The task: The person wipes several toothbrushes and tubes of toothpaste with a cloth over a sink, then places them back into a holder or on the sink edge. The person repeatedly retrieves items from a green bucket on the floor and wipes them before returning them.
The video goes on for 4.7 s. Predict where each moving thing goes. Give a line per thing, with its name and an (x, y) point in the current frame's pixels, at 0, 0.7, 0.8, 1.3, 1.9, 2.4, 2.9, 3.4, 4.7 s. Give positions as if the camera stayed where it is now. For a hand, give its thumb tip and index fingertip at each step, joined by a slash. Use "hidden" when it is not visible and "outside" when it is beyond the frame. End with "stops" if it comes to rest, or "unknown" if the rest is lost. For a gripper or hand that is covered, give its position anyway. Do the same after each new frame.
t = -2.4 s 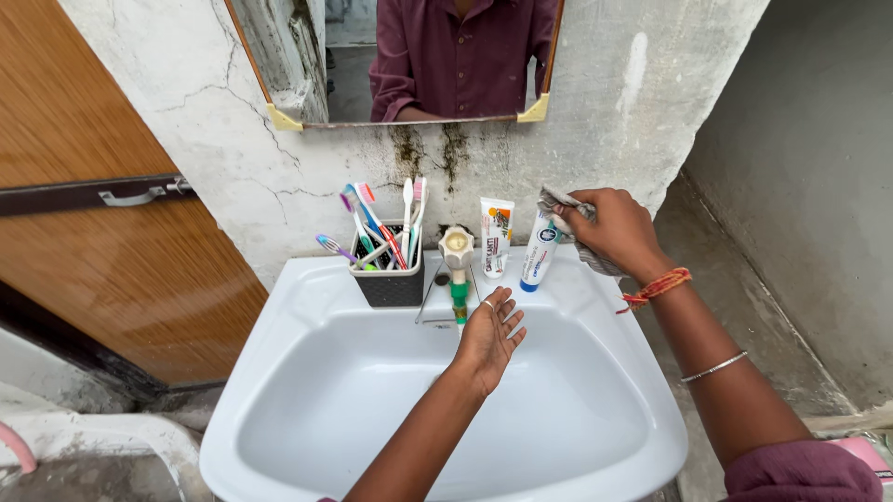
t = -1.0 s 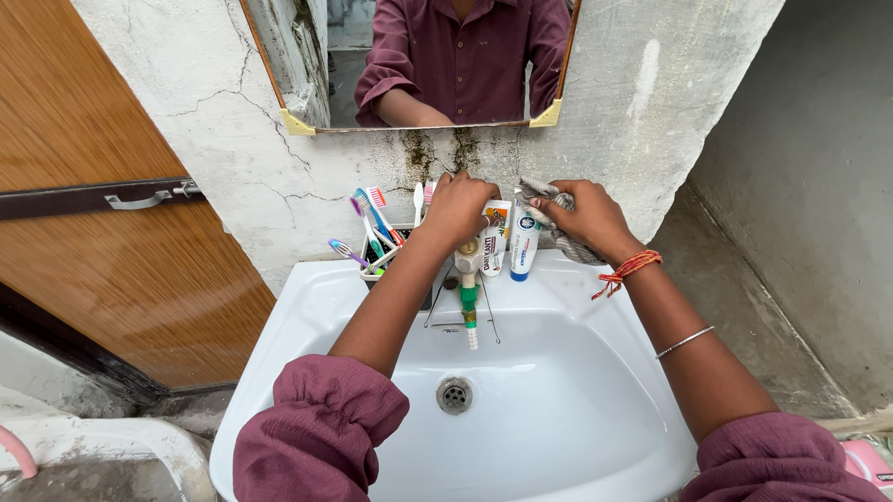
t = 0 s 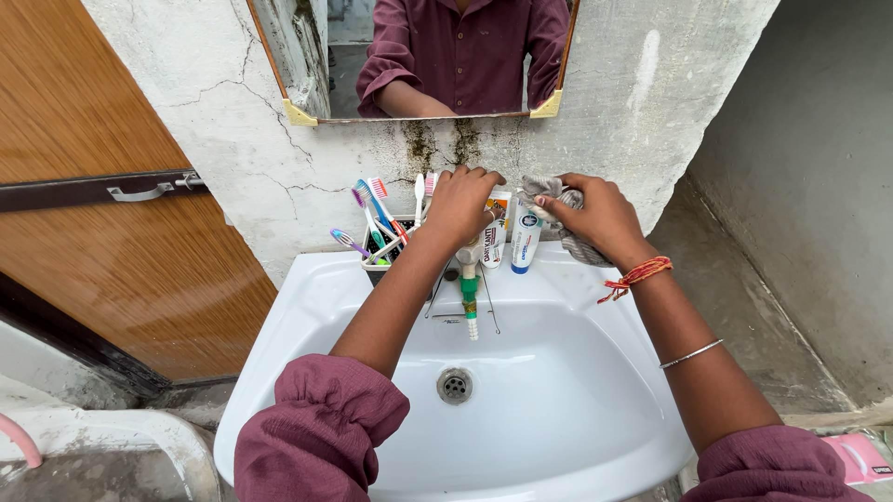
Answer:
grey cloth: (558, 209) (568, 207) (531, 240) (339, 440) outside outside outside outside outside
left hand: (497, 216)/(499, 184) (482, 260)/(472, 194) (471, 282)/(458, 214) (340, 426)/(330, 393) outside outside outside outside outside
right hand: (536, 203)/(559, 186) (560, 199)/(571, 183) (527, 238)/(532, 221) (307, 436)/(298, 393) outside outside outside outside outside

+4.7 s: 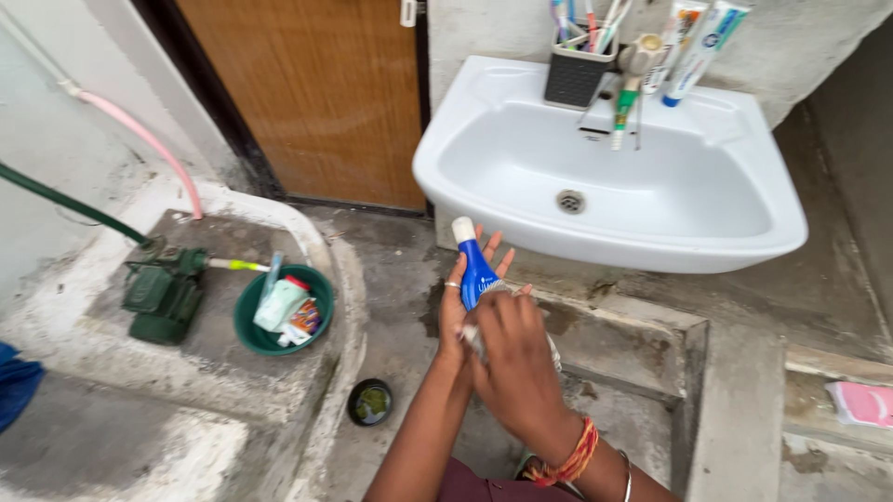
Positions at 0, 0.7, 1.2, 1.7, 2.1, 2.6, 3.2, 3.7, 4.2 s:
grey cloth: (491, 328) (637, 215) (591, 194) (525, 180) (525, 173) (537, 141) (557, 180) (563, 141) (533, 109)
blue bottle with white cap: (476, 271) (612, 185) (561, 183) (534, 172) (538, 170) (525, 187) (541, 152) (533, 189) (533, 203)
left hand: (463, 252)/(483, 227) (616, 182)/(650, 171) (557, 157)/(560, 140) (524, 144)/(542, 137) (508, 144)/(546, 141) (518, 146)/(546, 153) (526, 141)/(536, 144) (518, 140)/(547, 143) (527, 154)/(553, 159)
right hand: (473, 348)/(475, 320) (625, 217)/(633, 186) (600, 224)/(580, 179) (536, 201)/(518, 165) (527, 196)/(524, 162) (531, 161)/(530, 127) (540, 171)/(561, 164) (573, 129)/(576, 114) (533, 123)/(520, 89)

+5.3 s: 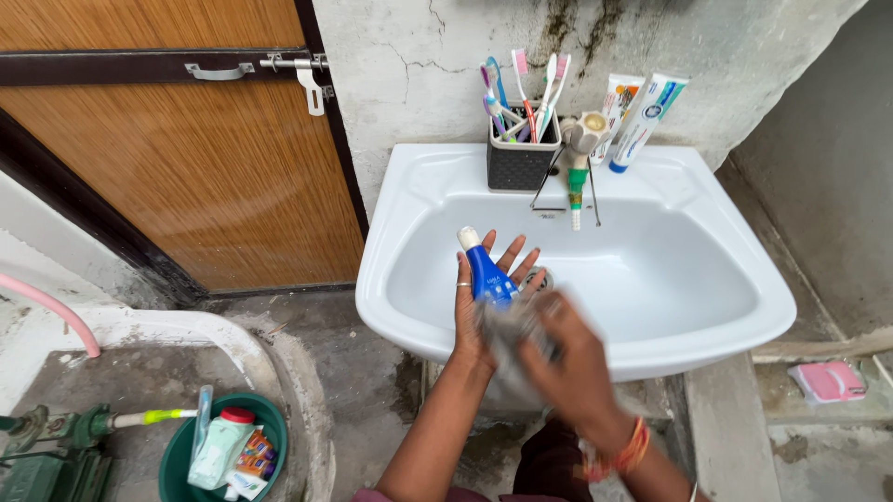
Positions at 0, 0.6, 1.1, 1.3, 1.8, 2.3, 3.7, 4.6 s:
grey cloth: (511, 342) (540, 296) (547, 299) (574, 275) (540, 282) (497, 284) (526, 299) (570, 244)
blue bottle with white cap: (488, 276) (497, 282) (497, 264) (484, 258) (486, 268) (501, 243) (507, 256) (553, 276)
left hand: (462, 255)/(491, 232) (466, 249)/(489, 231) (463, 235)/(494, 238) (446, 236)/(474, 235) (447, 250)/(476, 245) (482, 232)/(520, 216) (472, 241)/(494, 213) (559, 288)/(553, 253)
right hand: (515, 345)/(511, 308) (520, 295)/(516, 315) (530, 297)/(518, 299) (565, 263)/(544, 280) (541, 262)/(527, 262) (512, 296)/(521, 265) (504, 290)/(518, 262) (561, 221)/(568, 234)

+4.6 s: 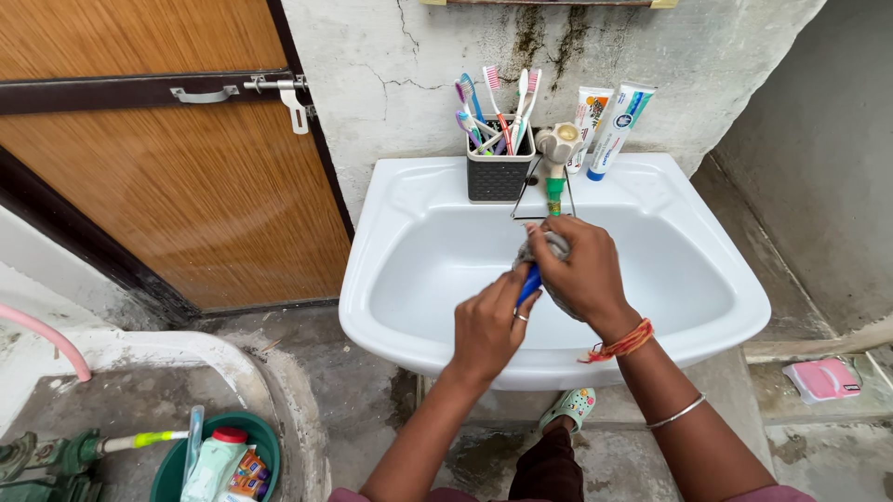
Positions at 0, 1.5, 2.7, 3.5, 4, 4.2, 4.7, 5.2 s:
grey cloth: (541, 251) (655, 171) (639, 170) (637, 181) (647, 187) (635, 195) (485, 250) (310, 405)
blue bottle with white cap: (527, 283) (607, 158) (601, 153) stops
left hand: (534, 295)/(526, 261) (627, 173)/(610, 143) (636, 184)/(607, 142) (639, 186)/(609, 148) (635, 185)/(605, 150) (615, 210)/(586, 175) (458, 299)/(452, 238) (320, 454)/(281, 413)
right hand: (531, 230)/(539, 242) (630, 162)/(630, 146) (627, 157)/(631, 142) (625, 164)/(632, 155) (630, 170)/(645, 162) (617, 189)/(632, 174) (490, 267)/(479, 226) (323, 422)/(298, 389)

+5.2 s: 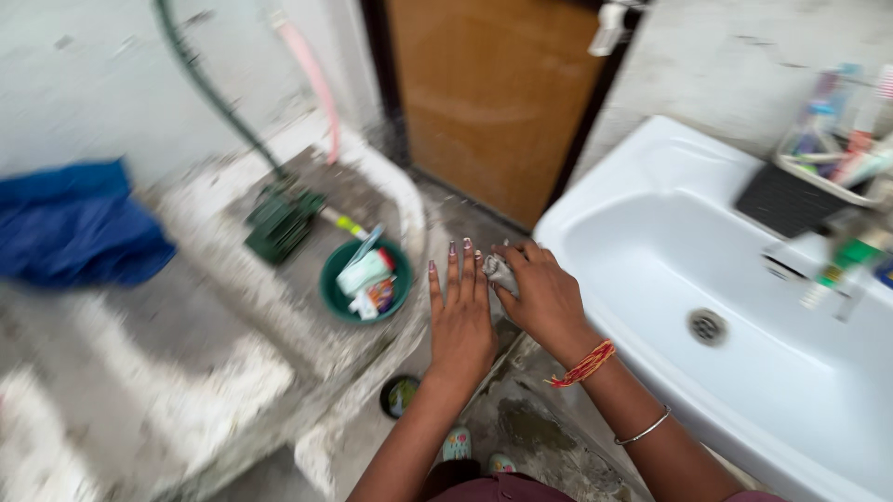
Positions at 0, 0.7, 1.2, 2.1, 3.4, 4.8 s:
grey cloth: (498, 271) (386, 322) (375, 299) (381, 299) outside outside
small white tube: (363, 304) (363, 304) (363, 304) (400, 307) (771, 375) (778, 383)
left hand: (479, 310)/(475, 259) (333, 347)/(306, 314) (350, 303)/(337, 290) (369, 301)/(357, 286) (856, 326)/outside (871, 421)/(873, 396)
right hand: (497, 290)/(498, 252) (379, 313)/(376, 299) (369, 293)/(365, 283) (366, 276)/(367, 275) outside outside

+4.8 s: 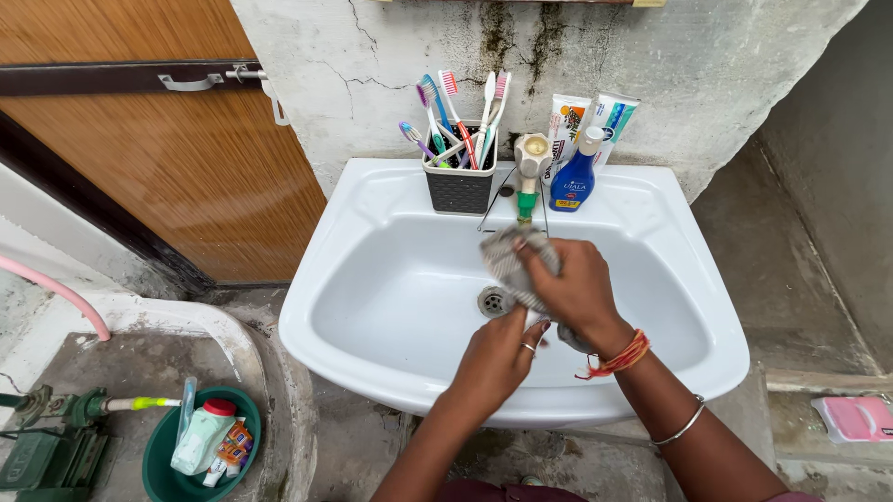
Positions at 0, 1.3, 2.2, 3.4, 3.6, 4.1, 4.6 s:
grey cloth: (519, 265) (562, 328) (521, 301) (604, 319) (675, 300) (725, 250) (665, 191)
small white tube: (530, 318) (515, 317) hidden (550, 256) (604, 274) (674, 248) (635, 188)
left hand: (536, 335)/(531, 313) (521, 326)/(509, 315) (514, 333)/(509, 333) (559, 256)/(556, 254) (614, 279)/(600, 265) (675, 261)/(657, 247) (633, 253)/(612, 212)
right hand: (517, 251)/(521, 266) (546, 301)/(536, 305) (522, 289)/(530, 288) (587, 290)/(577, 287) (654, 267)/(640, 274) (712, 223)/(705, 217) (655, 175)/(652, 161)

